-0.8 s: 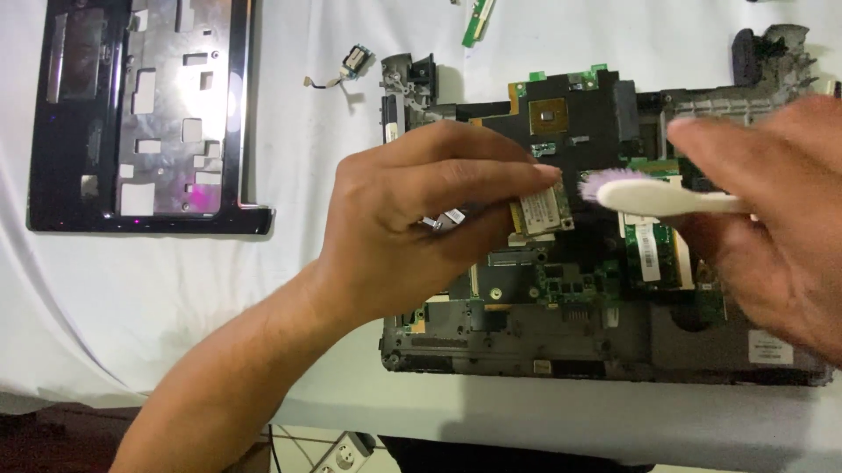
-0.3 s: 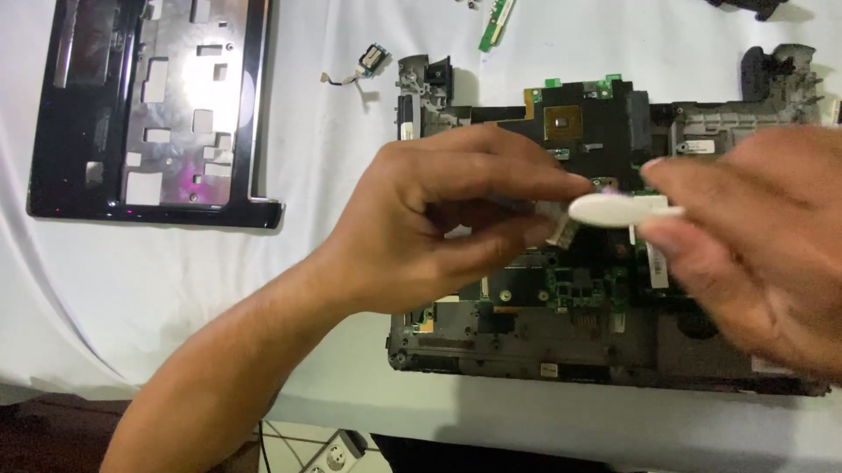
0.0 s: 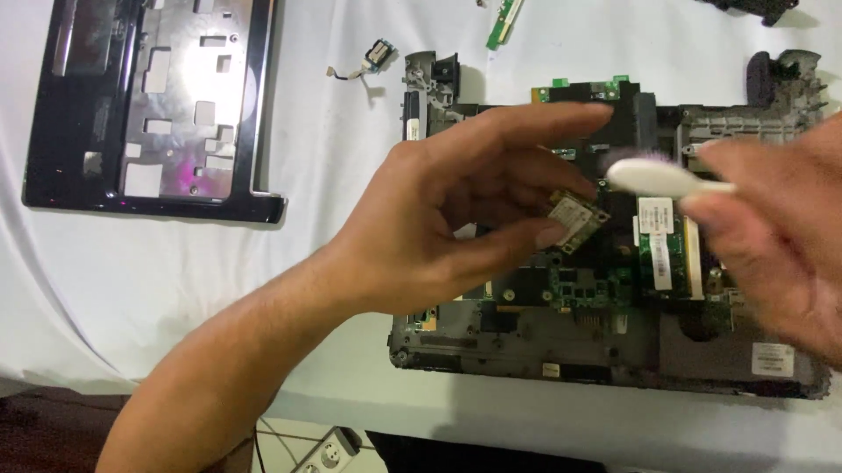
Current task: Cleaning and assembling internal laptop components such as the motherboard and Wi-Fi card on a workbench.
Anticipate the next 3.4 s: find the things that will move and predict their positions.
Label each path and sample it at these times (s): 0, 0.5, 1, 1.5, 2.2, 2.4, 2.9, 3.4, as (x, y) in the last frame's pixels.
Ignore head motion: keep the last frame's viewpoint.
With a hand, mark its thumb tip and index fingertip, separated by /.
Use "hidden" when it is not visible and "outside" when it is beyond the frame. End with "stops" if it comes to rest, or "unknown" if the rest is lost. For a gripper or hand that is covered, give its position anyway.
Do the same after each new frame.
small Wi-Fi card with white label: (574, 219) (565, 209) (541, 213) (536, 211) (526, 191) (521, 184) (541, 221) (544, 212)
white toothbrush with purple bristles: (700, 185) (654, 240) (650, 217) (661, 218) (617, 216) (653, 207) (809, 211) outside
left hand: (559, 232)/(589, 113) (550, 221)/(574, 177) (527, 229)/(586, 166) (520, 231)/(558, 198) (521, 205)/(559, 169) (514, 195)/(556, 150) (521, 236)/(565, 195) (533, 219)/(537, 206)
right hand: (692, 211)/(692, 174) (659, 266)/(651, 215) (670, 250)/(646, 172) (698, 270)/(654, 195) (656, 265)/(603, 185) (690, 261)/(647, 187) (722, 198)/(707, 129) outside

